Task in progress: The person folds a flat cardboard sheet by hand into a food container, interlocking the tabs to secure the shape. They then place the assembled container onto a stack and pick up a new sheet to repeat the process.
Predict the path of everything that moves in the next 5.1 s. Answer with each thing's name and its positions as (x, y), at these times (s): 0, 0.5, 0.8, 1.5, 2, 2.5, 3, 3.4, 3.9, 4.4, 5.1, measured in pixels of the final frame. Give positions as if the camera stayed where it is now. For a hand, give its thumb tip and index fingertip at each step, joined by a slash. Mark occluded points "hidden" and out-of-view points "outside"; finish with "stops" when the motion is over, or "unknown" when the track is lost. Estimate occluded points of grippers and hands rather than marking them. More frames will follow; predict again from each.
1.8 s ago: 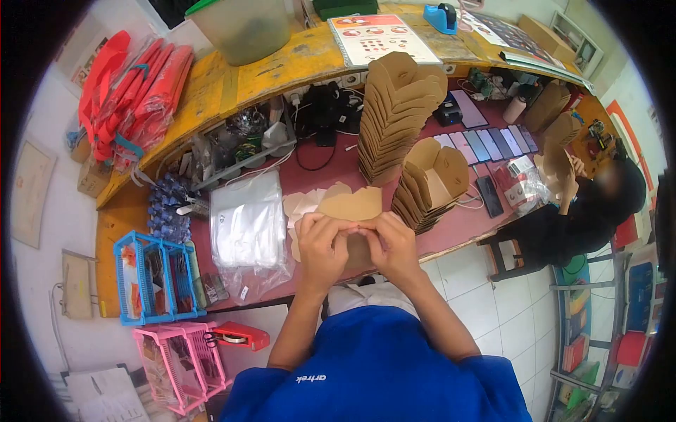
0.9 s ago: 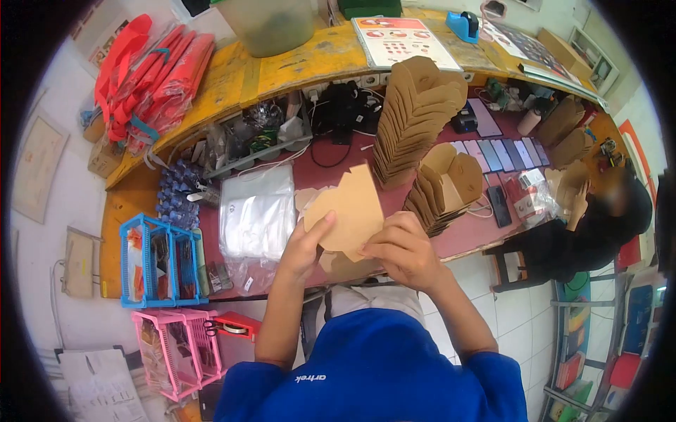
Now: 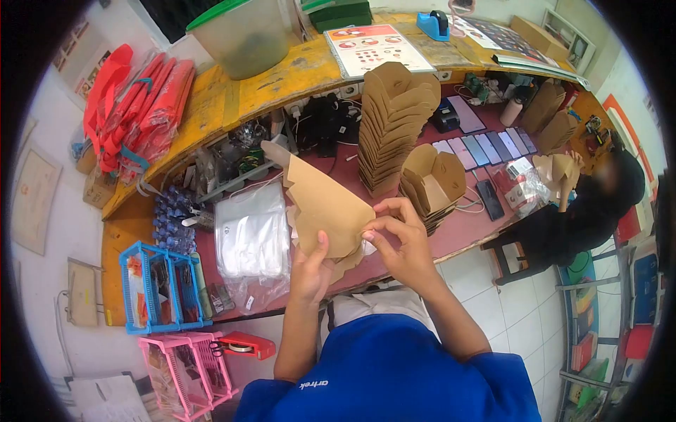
brown cardboard food container sheet: (325, 211) (325, 211) (328, 209) (337, 206) (328, 223) (321, 229) (322, 231) (325, 230) (326, 238) (335, 242) (339, 235)
left hand: (319, 228)/(325, 208) (323, 230)/(326, 210) (333, 232)/(334, 210) (355, 235)/(356, 216) (351, 250)/(354, 233) (334, 254)/(336, 238) (333, 256)/(336, 241) (343, 254)/(342, 241) (327, 279)/(325, 253) (337, 246)/(335, 235) (338, 230)/(337, 224)
right hand: (366, 234)/(368, 228) (368, 226)/(368, 222) (369, 224)/(372, 219) (369, 226)/(375, 218) (356, 245)/(366, 236) (354, 251)/(357, 243) (352, 250)/(359, 230) (350, 249)/(358, 228) (356, 228)/(351, 220) (354, 228)/(357, 218) (349, 236)/(349, 208)

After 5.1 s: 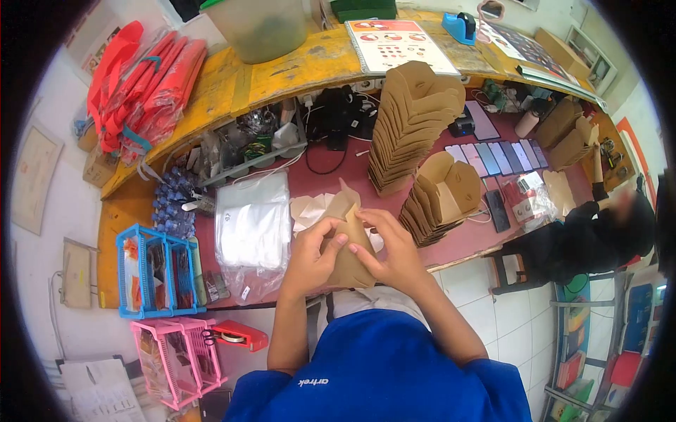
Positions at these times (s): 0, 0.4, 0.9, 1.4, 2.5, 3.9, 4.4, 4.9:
brown cardboard food container sheet: (346, 241) (357, 238) (361, 227) (363, 228) (370, 214) (357, 225) (347, 228) (352, 228)
left hand: (345, 234)/(345, 228) (353, 223)/(351, 217) (356, 212)/(353, 205) (356, 201)/(354, 185) (370, 204)/(368, 205) (344, 223)/(359, 211) (336, 222)/(352, 209) (342, 227)/(354, 205)
right hand: (357, 243)/(360, 214) (362, 230)/(365, 215) (365, 218)/(369, 210) (374, 218)/(381, 214) (383, 208)/(384, 205) (396, 227)/(377, 212) (382, 227)/(367, 209) (390, 231)/(372, 208)

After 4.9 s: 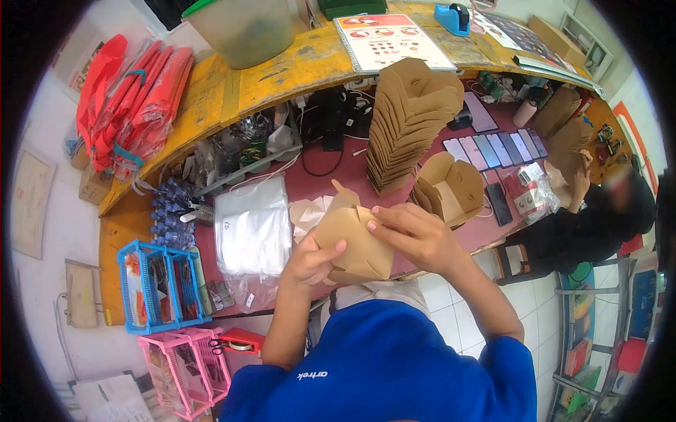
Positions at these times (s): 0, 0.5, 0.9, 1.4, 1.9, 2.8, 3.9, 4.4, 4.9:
brown cardboard food container sheet: (353, 239) (358, 260) (371, 275) (373, 280) (363, 269) (375, 268) (368, 283) (362, 261) (349, 267)
left hand: (342, 238)/(353, 214) (354, 252)/(363, 244) (373, 268)/(377, 261) (379, 276)/(384, 267) (366, 307)/(380, 301) (373, 269)/(375, 259) (366, 260)/(368, 259) (358, 264)/(367, 262) (330, 253)/(337, 242)
right hand: (391, 241)/(372, 218) (382, 248)/(378, 240) (388, 263)/(390, 260) (393, 269)/(394, 266) (404, 263)/(399, 259) (391, 272)/(393, 267) (378, 266)/(382, 262) (381, 267)/(380, 263) (378, 284)/(372, 284)

